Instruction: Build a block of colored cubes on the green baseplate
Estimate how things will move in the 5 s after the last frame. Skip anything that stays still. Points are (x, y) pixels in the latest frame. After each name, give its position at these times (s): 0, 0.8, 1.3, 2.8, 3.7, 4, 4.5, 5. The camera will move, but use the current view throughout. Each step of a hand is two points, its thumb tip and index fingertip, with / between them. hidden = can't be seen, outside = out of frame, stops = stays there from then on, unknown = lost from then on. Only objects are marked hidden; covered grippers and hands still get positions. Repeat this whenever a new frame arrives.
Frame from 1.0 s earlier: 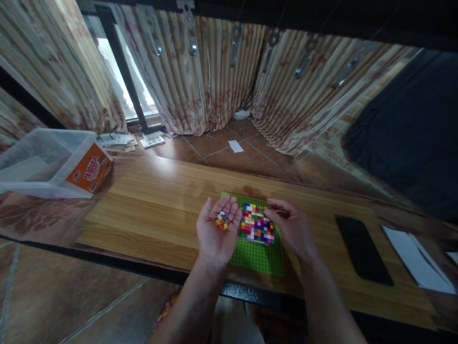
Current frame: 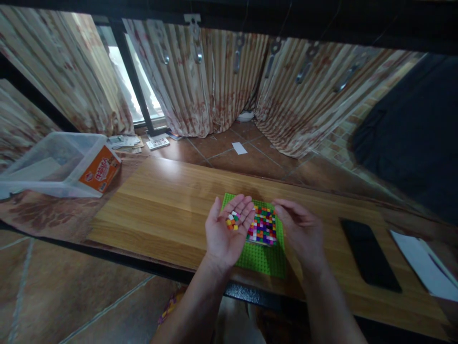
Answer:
small yellow cube: hidden (250, 222) (273, 214) hidden hidden hidden hidden hidden
small white cube: hidden hidden hidden hidden (249, 215) (256, 212) (259, 217) (242, 207)
small pink cube: hidden hidden hidden hidden hidden hidden (264, 222) (277, 215)
left hand: (221, 198)/(239, 196) (219, 197)/(238, 195) (215, 199)/(227, 197) (219, 199)/(232, 199) (232, 198)/(255, 198) (253, 205)/(254, 211) (259, 210)/(257, 219) (244, 204)/(243, 211)
right hand: (274, 208)/(271, 203) (256, 222)/(252, 224) (276, 214)/(273, 217) (268, 210)/(266, 209) (256, 219)/(249, 215) (262, 218)/(254, 214) (267, 220)/(266, 218) (279, 217)/(276, 217)

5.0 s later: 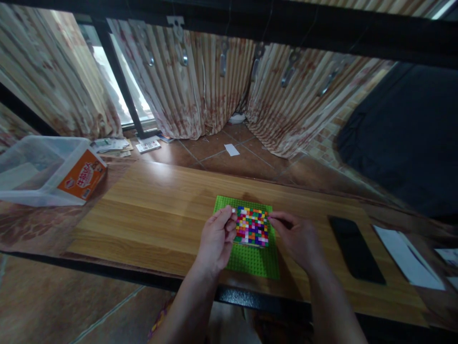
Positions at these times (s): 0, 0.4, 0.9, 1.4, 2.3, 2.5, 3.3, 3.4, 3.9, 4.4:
small white cube: (233, 210) (232, 210) (232, 210) (232, 211) (235, 212) (241, 215) (245, 215) (245, 215) (245, 214) hidden
left hand: (235, 207)/(234, 214) (235, 207)/(234, 214) (233, 206)/(234, 214) (233, 207)/(234, 214) (237, 209)/(237, 215) (242, 210)/(242, 219) (207, 204)/(219, 204) (207, 205)/(219, 205) (207, 203)/(220, 204) (205, 200)/(224, 200)
right hand: (271, 218)/(267, 219) (264, 216)/(264, 214) (270, 212)/(269, 211) (263, 216)/(261, 211) (267, 210)/(266, 205) (251, 218)/(246, 212) stops

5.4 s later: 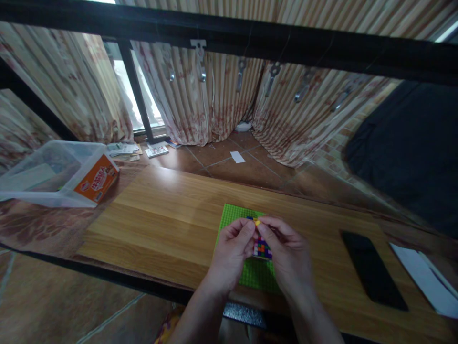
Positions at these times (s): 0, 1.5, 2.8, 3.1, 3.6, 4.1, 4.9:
small orange cube: hidden (236, 217) (249, 222) (251, 222) hidden hidden hidden
left hand: (256, 222)/(256, 235) (239, 216)/(239, 222) (254, 225)/(250, 229) (239, 218)/(238, 219) (229, 213)/(231, 216) (224, 215)/(232, 216) (224, 214)/(235, 215)
right hand: (259, 227)/(258, 221) (257, 226)/(258, 219) (255, 225)/(246, 221) (256, 224)/(250, 223) (253, 224)/(251, 222) (251, 222)/(252, 213) (267, 217)/(266, 208)

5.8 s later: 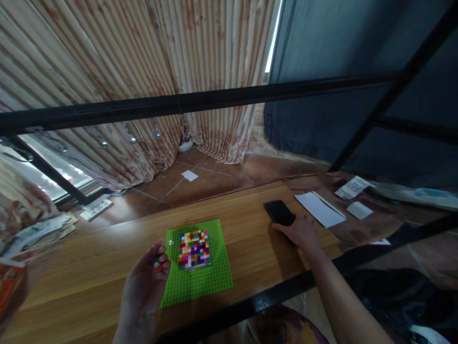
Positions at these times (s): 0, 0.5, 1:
handful of small colored cubes: (158, 264) (171, 251) (168, 250)
left hand: (159, 253)/(161, 246) (170, 241)/(171, 236) (165, 241)/(168, 233)
right hand: (274, 224)/(294, 214) (265, 227)/(284, 216) (279, 222)/(283, 214)

